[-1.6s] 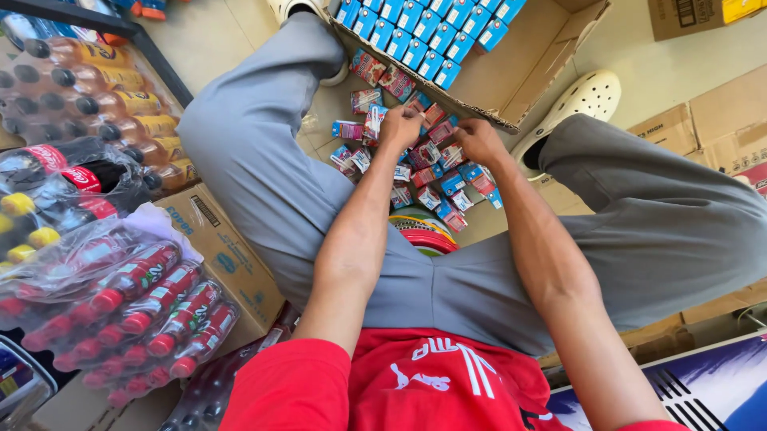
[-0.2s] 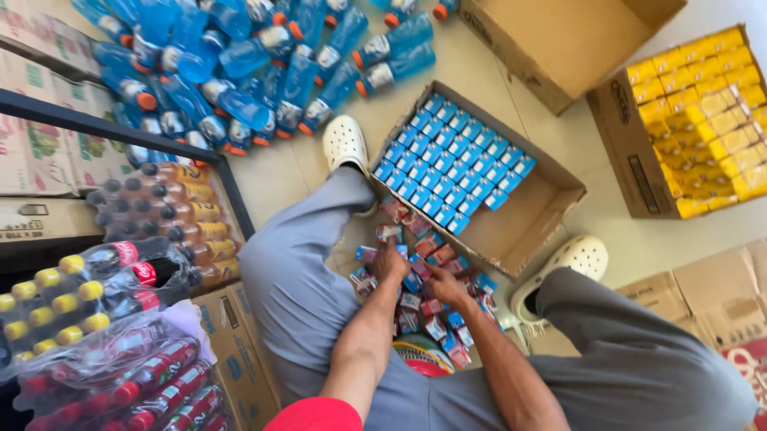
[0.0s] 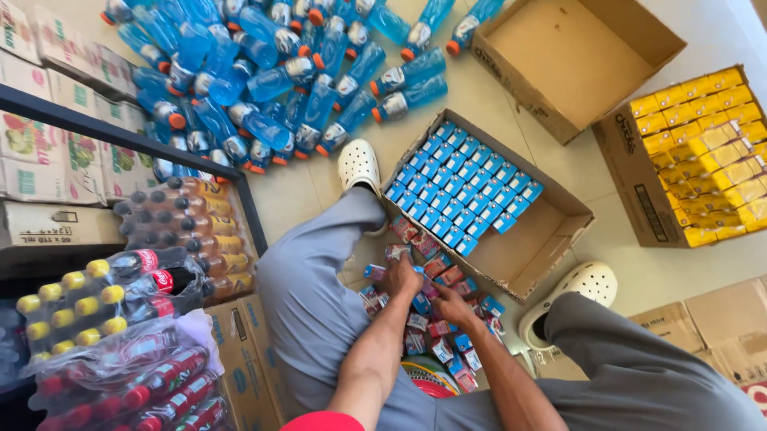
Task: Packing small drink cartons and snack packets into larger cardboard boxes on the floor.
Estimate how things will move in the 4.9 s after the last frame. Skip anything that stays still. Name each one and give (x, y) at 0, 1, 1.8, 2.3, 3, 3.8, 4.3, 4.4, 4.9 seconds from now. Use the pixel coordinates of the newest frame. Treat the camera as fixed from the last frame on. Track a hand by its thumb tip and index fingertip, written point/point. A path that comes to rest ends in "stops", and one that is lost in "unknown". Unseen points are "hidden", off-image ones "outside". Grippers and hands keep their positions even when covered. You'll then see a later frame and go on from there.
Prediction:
small blue and pink drink carton: hidden (476, 248) (505, 260) (504, 260) (500, 259) (497, 253) (496, 249) (497, 249) (486, 254)
left hand: (417, 274)/(406, 255) (462, 241)/(460, 237) (506, 264)/(500, 254) (505, 265)/(497, 255) (504, 269)/(495, 262) (496, 266)/(492, 251) (495, 271)/(492, 248) (497, 271)/(492, 250) (426, 229)/(394, 227)
right hand: (433, 299)/(430, 281) (491, 255)/(490, 246) (521, 252)/(517, 252) (515, 250)/(509, 249) (517, 260)/(509, 253) (498, 254)/(504, 253) (497, 252)/(502, 256) (497, 252)/(502, 256) (554, 254)/(604, 261)

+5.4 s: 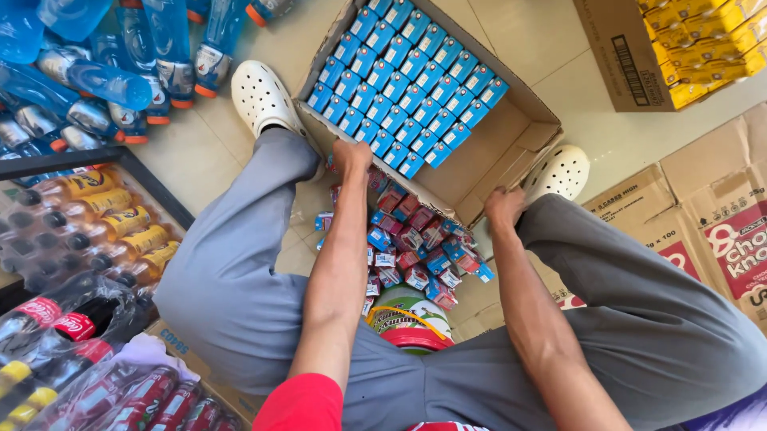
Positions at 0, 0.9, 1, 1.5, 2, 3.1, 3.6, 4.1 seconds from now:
shallow cardboard box of blue drink cartons: (428, 105) (434, 130) stops
small blue and pink drink carton: hidden hidden hidden hidden (379, 240) (361, 198) (420, 196) (428, 199)
left hand: (360, 147)/(354, 146) (362, 204)/(358, 201) (364, 213)/(357, 210) (372, 222)/(366, 214) (374, 233)/(365, 227) (342, 203)/(340, 189) (414, 204)/(408, 184) (428, 218)/(425, 192)
right hand: (503, 186)/(505, 185) (434, 209)/(434, 204) (408, 211)/(406, 208) (399, 224)/(397, 231) (384, 231)/(378, 234) (373, 224)/(382, 190) (430, 207)/(435, 190) (435, 202)/(438, 189)

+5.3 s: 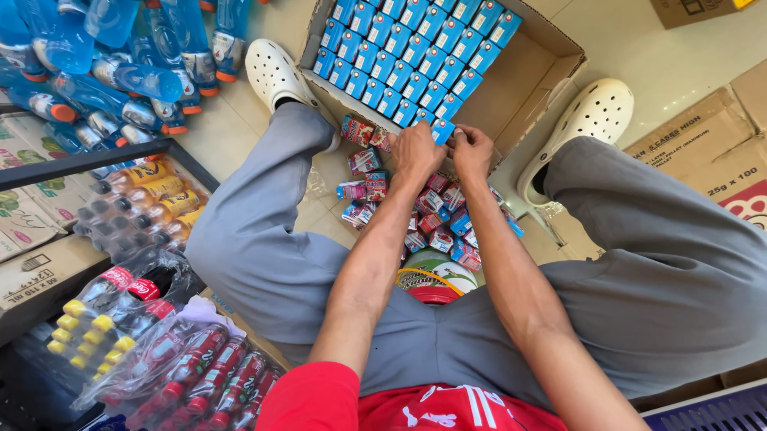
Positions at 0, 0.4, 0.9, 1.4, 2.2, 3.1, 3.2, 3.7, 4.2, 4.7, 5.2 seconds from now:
small blue and pink drink carton: (441, 132) (437, 125) (436, 125) (436, 124) (436, 129) (415, 133) stops
left hand: (442, 146)/(430, 137) (440, 141)/(426, 128) (433, 140)/(432, 137) (434, 145)/(433, 136) (436, 153)/(434, 156) (437, 132)/(436, 124) (423, 113)/(421, 108) (373, 126)/(366, 126) (400, 154)/(398, 157) (403, 180)/(387, 161) (400, 171)/(384, 155)
right hand: (459, 129)/(456, 125) (453, 139)/(450, 124) (450, 139)/(447, 126) (450, 136)/(448, 121) (439, 130)/(434, 131) (432, 116)/(429, 122) (428, 106)/(427, 105) (397, 163)/(393, 171) (418, 173)/(424, 172) stops

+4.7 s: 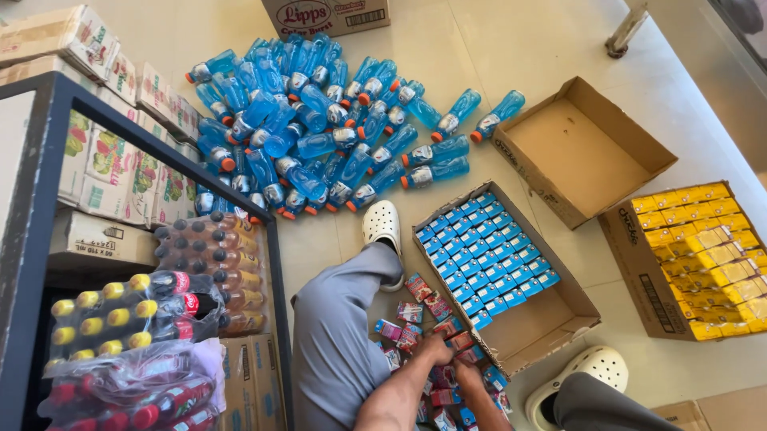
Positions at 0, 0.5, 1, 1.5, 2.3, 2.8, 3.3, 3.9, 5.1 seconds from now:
small blue and pink drink carton: hidden hidden hidden hidden (459, 321) (546, 271) (559, 285) (545, 315) (572, 304)
left hand: (458, 349)/(446, 331) (455, 343)/(443, 327) (450, 350)/(428, 330) (445, 349)/(436, 333) (474, 307)/(455, 296) (517, 249)/(511, 238) (526, 247)/(520, 250) (526, 292)/(521, 288) (554, 316)/(550, 310)
right hand: (452, 358)/(450, 358) (451, 357)/(451, 361) (450, 356)/(440, 355) (451, 341)/(438, 352) (478, 300)/(467, 302) (558, 271)/(556, 252) (568, 287)/(563, 275) (535, 312)/(535, 298) (559, 317)/(567, 313)

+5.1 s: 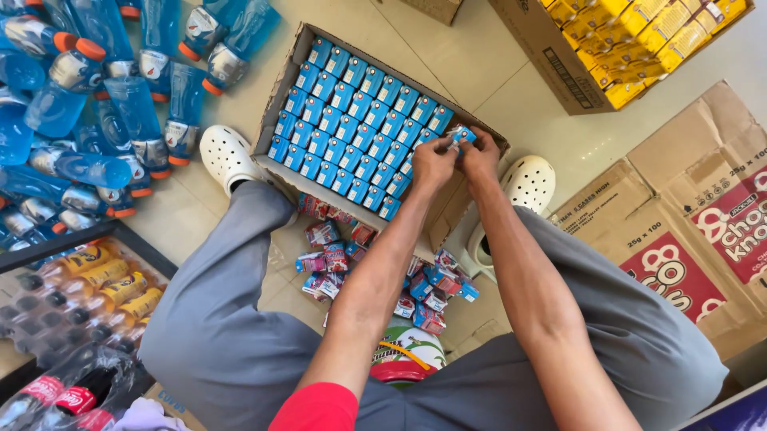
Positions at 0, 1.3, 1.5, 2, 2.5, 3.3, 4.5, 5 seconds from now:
small blue and pink drink carton: (460, 138) (460, 129) (462, 127) (453, 112) stops
left hand: (456, 147)/(451, 140) (451, 170)/(449, 136) (451, 172)/(452, 137) (417, 166)/(422, 141) (373, 206)/(378, 207) (376, 262)/(355, 257) (354, 267)/(341, 262) (341, 259)/(340, 256)
right hand: (465, 138)/(473, 126) (465, 148)/(466, 133) (465, 150)/(470, 133) (462, 153)/(476, 130) (395, 215)/(397, 212) (382, 253)/(386, 247) (378, 272)/(371, 261) (371, 276)/(369, 265)

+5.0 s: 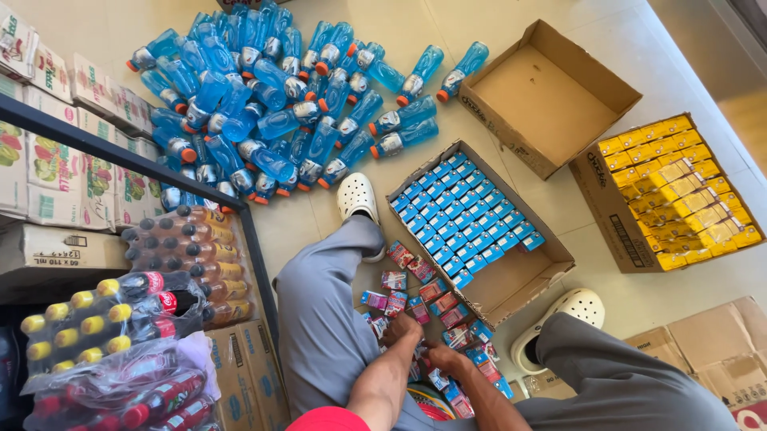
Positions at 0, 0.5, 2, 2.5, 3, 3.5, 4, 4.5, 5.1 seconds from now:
small blue and pink drink carton: hidden hidden (477, 286) (488, 287) (498, 286) (492, 271) (511, 286) (539, 292) (534, 285)
left hand: (409, 321)/(406, 320) (427, 318)/(412, 313) (473, 252)/(458, 269) (488, 269)/(483, 265) (491, 273)/(486, 266) (494, 275)/(477, 257) (514, 303)/(509, 281) (534, 300)/(531, 292) (534, 298)/(526, 282)
right hand: (421, 352)/(419, 345) (422, 345)/(421, 340) (481, 288)/(480, 287) (501, 287)/(496, 294) (511, 287)/(507, 281) (508, 282)/(507, 278) (522, 291)/(522, 293) (546, 290)/(552, 296) (539, 288)/(547, 285)

